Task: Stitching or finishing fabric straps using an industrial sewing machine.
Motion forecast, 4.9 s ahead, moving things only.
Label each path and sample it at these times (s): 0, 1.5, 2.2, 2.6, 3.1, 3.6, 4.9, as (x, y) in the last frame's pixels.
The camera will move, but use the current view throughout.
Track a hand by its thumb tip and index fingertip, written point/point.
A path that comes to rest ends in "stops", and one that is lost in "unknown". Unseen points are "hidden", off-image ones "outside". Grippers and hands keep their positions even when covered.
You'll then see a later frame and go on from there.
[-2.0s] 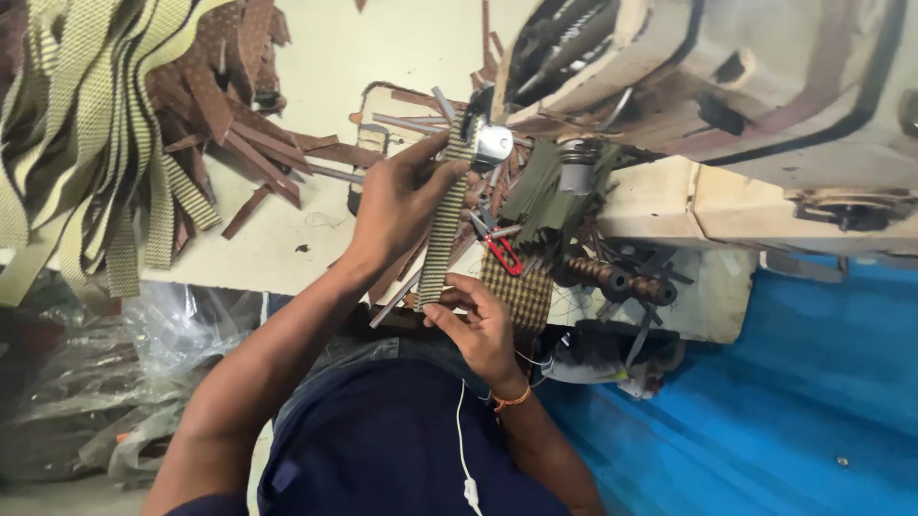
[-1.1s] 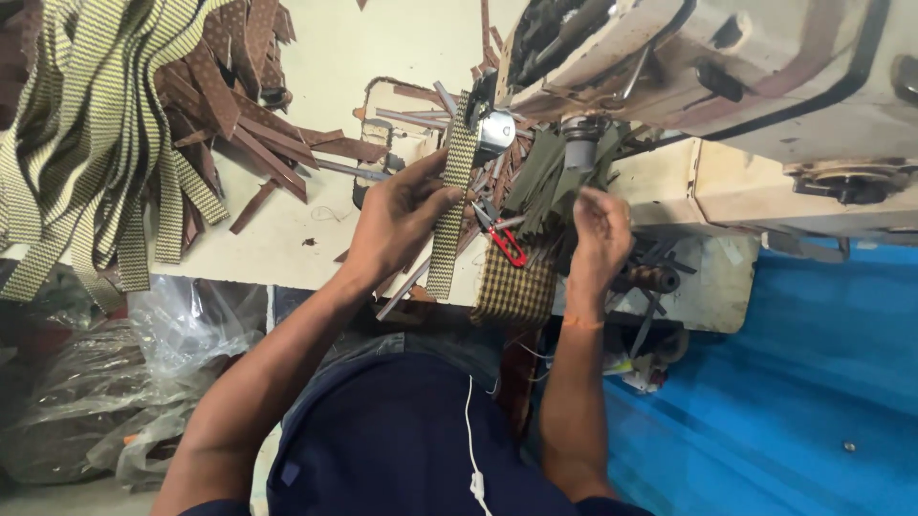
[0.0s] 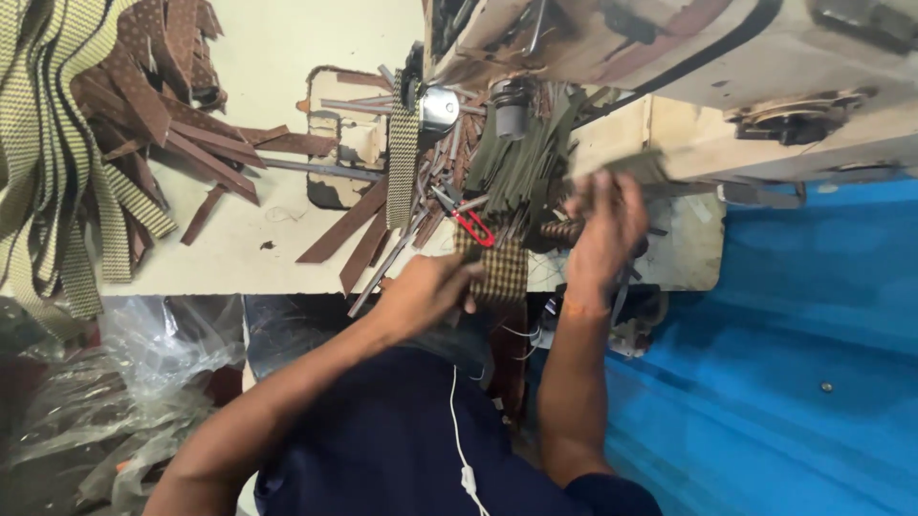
yellow-black zigzag woven strap: (402, 155) (395, 186) (391, 186) (391, 185) (393, 186) (393, 190) (396, 169)
olive green fabric tab: (620, 172) (432, 249) (420, 216) (416, 209) (417, 209) (429, 216) (438, 217)
left hand: (480, 280)/(486, 281) (383, 195)/(392, 181) (389, 198)/(376, 135) (392, 200)/(398, 164) (393, 201)/(399, 165) (395, 199)/(400, 169) (393, 187)/(397, 156)
right hand: (601, 170)/(597, 170) (443, 252)/(440, 242) (422, 210)/(415, 197) (421, 206)/(414, 193) (422, 204)/(414, 190) (447, 237)/(439, 216) (400, 283)/(407, 266)

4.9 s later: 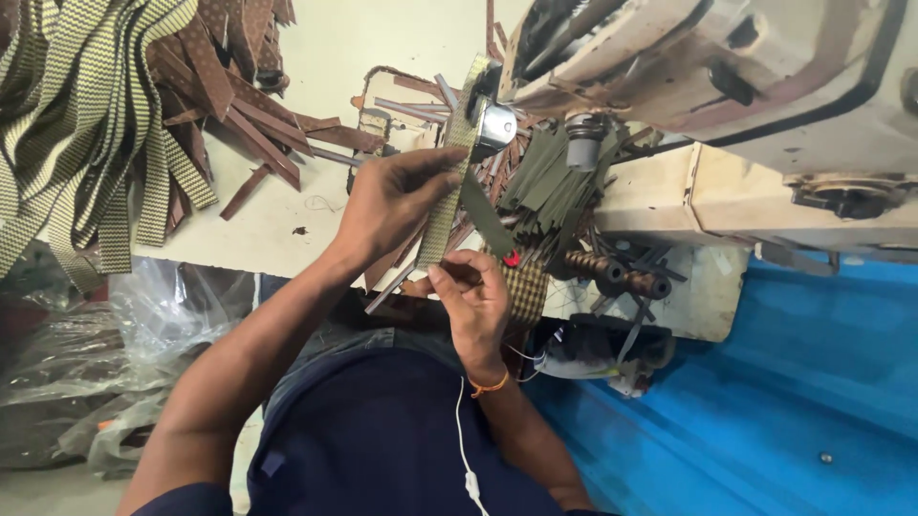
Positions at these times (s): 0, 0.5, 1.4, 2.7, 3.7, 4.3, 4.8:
yellow-black zigzag woven strap: (453, 165) (469, 116) (478, 60) (437, 104) (465, 161) (482, 71) (464, 50)
olive green fabric tab: (486, 216) (496, 163) hidden (433, 51) (426, 103) (438, 10) (419, 44)
left hand: (450, 181)/(458, 152) (469, 148)/(456, 110) (474, 101)/(491, 68) (425, 95)/(416, 120) (454, 191)/(459, 165) (461, 168)/(450, 134) (436, 85)/(433, 55)
right hand: (437, 274)/(446, 259) (462, 232)/(465, 216) (468, 238)/(468, 227) (466, 238)/(464, 229) (448, 258)/(450, 236) (473, 203)/(477, 183) (463, 240)/(464, 229)

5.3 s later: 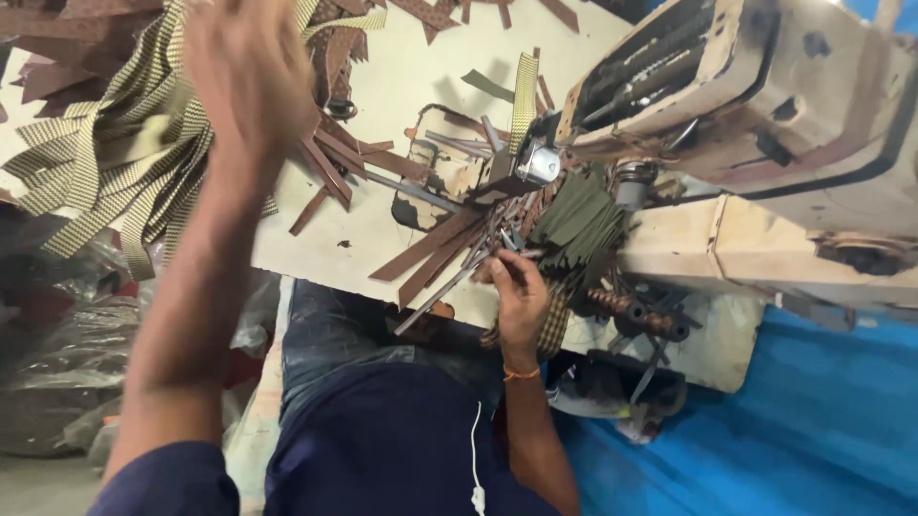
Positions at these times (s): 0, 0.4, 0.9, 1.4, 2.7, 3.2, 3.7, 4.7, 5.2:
yellow-black zigzag woven strap: hidden (432, 163) (445, 346) (474, 308) (489, 232) (487, 234) (504, 207) (493, 208) (490, 210)
right hand: (495, 268)/(500, 251) (453, 288)/(444, 286) (493, 331)/(478, 319) (502, 290)/(501, 279) (479, 270)/(491, 257) (489, 256)/(501, 236) (585, 284)/(612, 278) (515, 227)/(512, 215) (515, 229)/(512, 216)

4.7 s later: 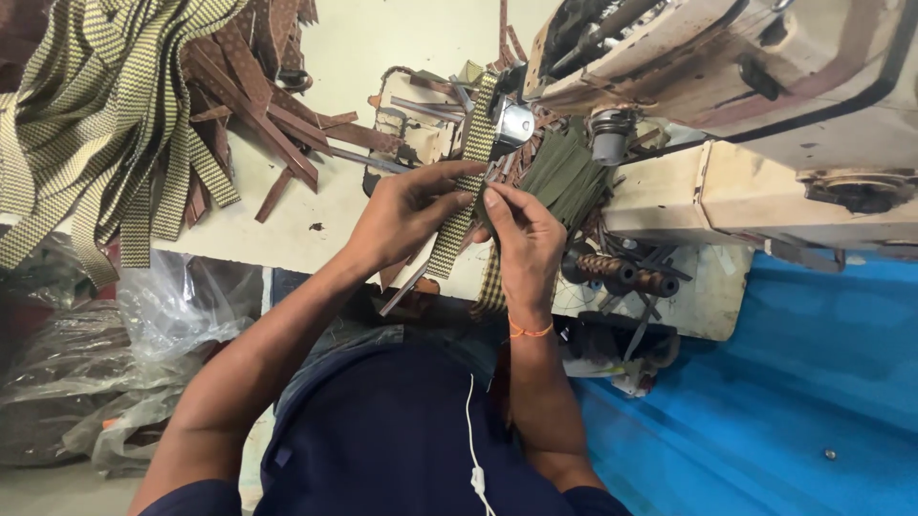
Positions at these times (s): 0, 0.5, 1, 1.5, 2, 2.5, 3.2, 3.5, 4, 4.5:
yellow-black zigzag woven strap: (466, 179) (464, 181) (460, 184) (469, 184) (480, 139) (497, 68) (501, 1) (498, 2) (391, 107) (419, 112)
olive green fabric tab: (483, 204) (482, 201) (487, 213) (499, 219) (512, 176) (530, 126) (532, 3) (487, 22) (415, 52) (440, 48)
left hand: (464, 201)/(477, 166) (462, 204)/(474, 171) (463, 202)/(473, 170) (465, 199)/(477, 170) (475, 160)/(484, 141) (474, 158)/(479, 123) (491, 98)/(505, 65) (491, 96)/(524, 70) (485, 125)/(466, 75) (425, 86)/(409, 110)
right hand: (492, 197)/(488, 185) (492, 200)/(489, 186) (509, 205)/(508, 194) (441, 277)/(451, 272) (455, 252)/(457, 243) (475, 200)/(475, 190) (469, 234)/(467, 226) stops

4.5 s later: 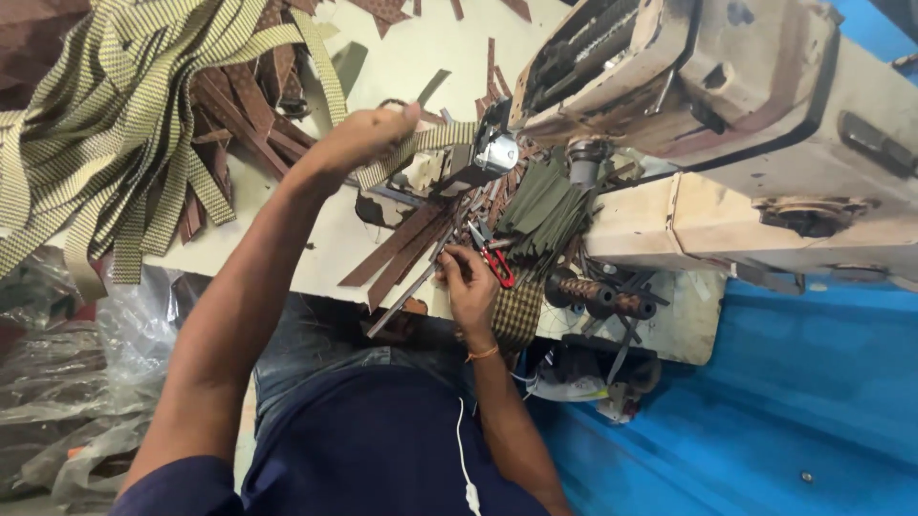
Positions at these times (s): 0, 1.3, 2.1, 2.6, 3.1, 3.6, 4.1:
yellow-black zigzag woven strap: (409, 145) (468, 157) (484, 77) (471, 104) stops
olive green fabric tab: (429, 90) (432, 115) (448, 70) (437, 86) stops
yellow-black zigzag woven strap: hidden hidden hidden hidden hidden (314, 164) (403, 323)
left hand: (414, 122)/(398, 143) (454, 193)/(438, 157) (466, 131)/(457, 108) (304, 28)/(308, 13) unknown
right hand: (447, 259)/(447, 250) (452, 253)/(460, 242) (443, 254)/(447, 244) (448, 253)/(449, 243) (436, 246)/(441, 232) (392, 290)/(385, 274) (470, 387)/(443, 354)

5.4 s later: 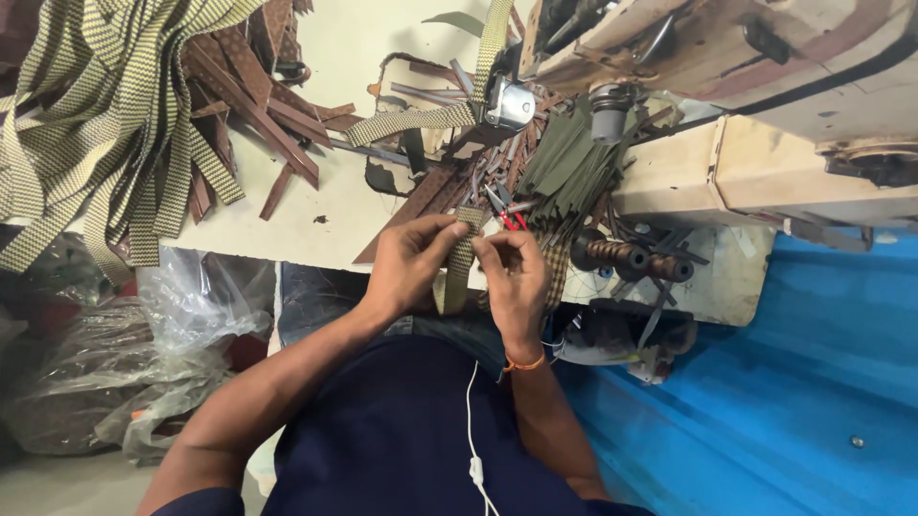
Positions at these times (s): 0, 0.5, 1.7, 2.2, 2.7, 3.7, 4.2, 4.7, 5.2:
yellow-black zigzag woven strap: (459, 268) (463, 193) (474, 159) (479, 119) (476, 165) (463, 171) (471, 171) (477, 134) (498, 58)
olive green fabric tab: hidden hidden hidden (588, 176) (507, 210) (501, 214) (511, 215) (518, 182) (540, 122)
left hand: (457, 232)/(463, 226) (470, 159)/(465, 128) (492, 113)/(473, 88) (484, 169)/(471, 125) (474, 166)/(470, 150) (467, 187)/(474, 150) (471, 191)/(477, 155) (476, 150)/(483, 116) (479, 125)/(472, 107)
right hand: (478, 244)/(486, 246) (468, 219)/(478, 209) (574, 144)/(591, 160) (597, 166)/(599, 161) (522, 221)/(525, 202) (558, 206)/(526, 175) (454, 260)/(441, 250) (454, 234)/(459, 215) (476, 181)/(485, 165)

